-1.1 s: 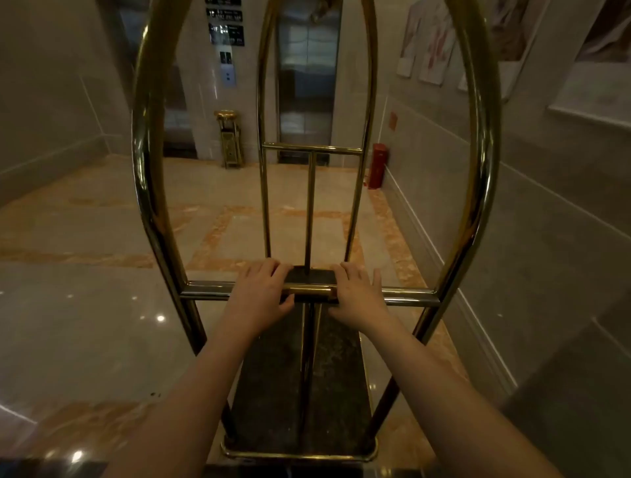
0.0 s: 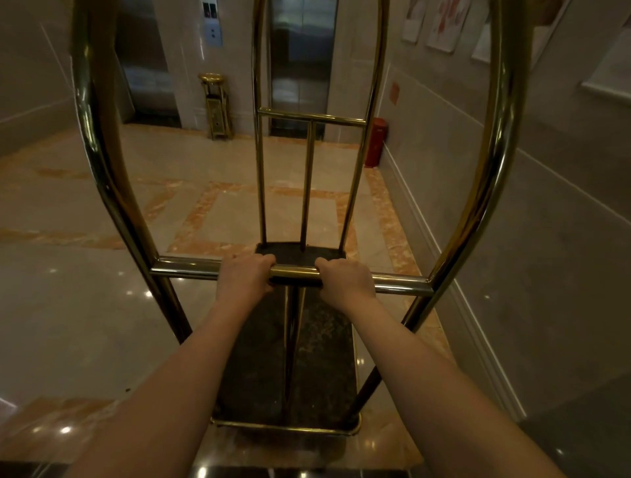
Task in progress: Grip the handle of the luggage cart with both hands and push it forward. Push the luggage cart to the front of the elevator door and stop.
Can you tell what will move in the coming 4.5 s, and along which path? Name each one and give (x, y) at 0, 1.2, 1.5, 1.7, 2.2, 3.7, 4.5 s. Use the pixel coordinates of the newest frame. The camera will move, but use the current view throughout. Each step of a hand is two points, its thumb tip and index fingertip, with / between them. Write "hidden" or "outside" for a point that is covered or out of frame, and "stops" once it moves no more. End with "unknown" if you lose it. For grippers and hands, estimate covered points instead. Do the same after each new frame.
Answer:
brass luggage cart: (295, 276) (305, 195) (304, 178) (302, 170) (301, 149) (303, 109) (305, 96)
left hand: (275, 279)/(273, 267) (291, 196)/(291, 189) (290, 182)/(290, 175) (290, 173)/(290, 167) (290, 150)/(289, 145) (295, 112)/(293, 107) (298, 99)/(297, 95)
right hand: (320, 277)/(318, 265) (323, 196)/(321, 188) (320, 179)/(318, 173) (318, 172)/(317, 165) (314, 149)/(313, 143) (311, 109)/(313, 105) (312, 96)/(313, 93)

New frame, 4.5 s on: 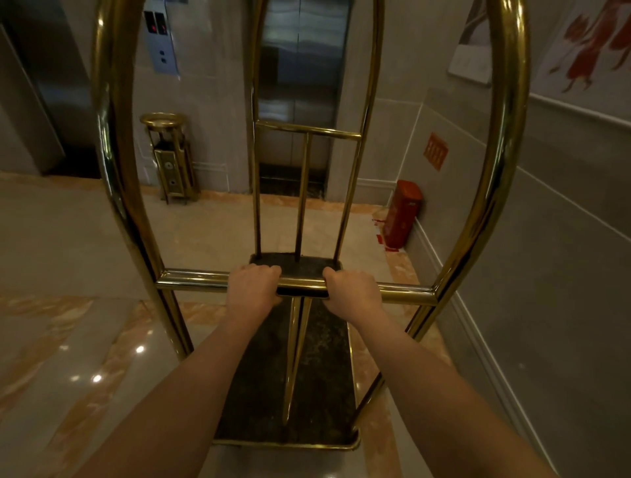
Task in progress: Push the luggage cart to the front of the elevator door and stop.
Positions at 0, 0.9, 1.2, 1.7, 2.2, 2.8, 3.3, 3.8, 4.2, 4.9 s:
brass luggage cart: (302, 286) (306, 204) (307, 185) (308, 164) (310, 147) (311, 135) (311, 128) stops
left hand: (280, 293)/(276, 283) (291, 204)/(290, 198) (294, 187)/(292, 181) (295, 166)/(296, 160) (300, 148)/(299, 144) (300, 138)/(300, 133) (301, 130)/(302, 125) stops
right hand: (324, 289)/(327, 277) (324, 206)/(323, 197) (323, 187)/(322, 181) (322, 165)/(321, 159) (322, 148)/(320, 143) (320, 135)/(320, 131) (320, 128)/(320, 125) stops

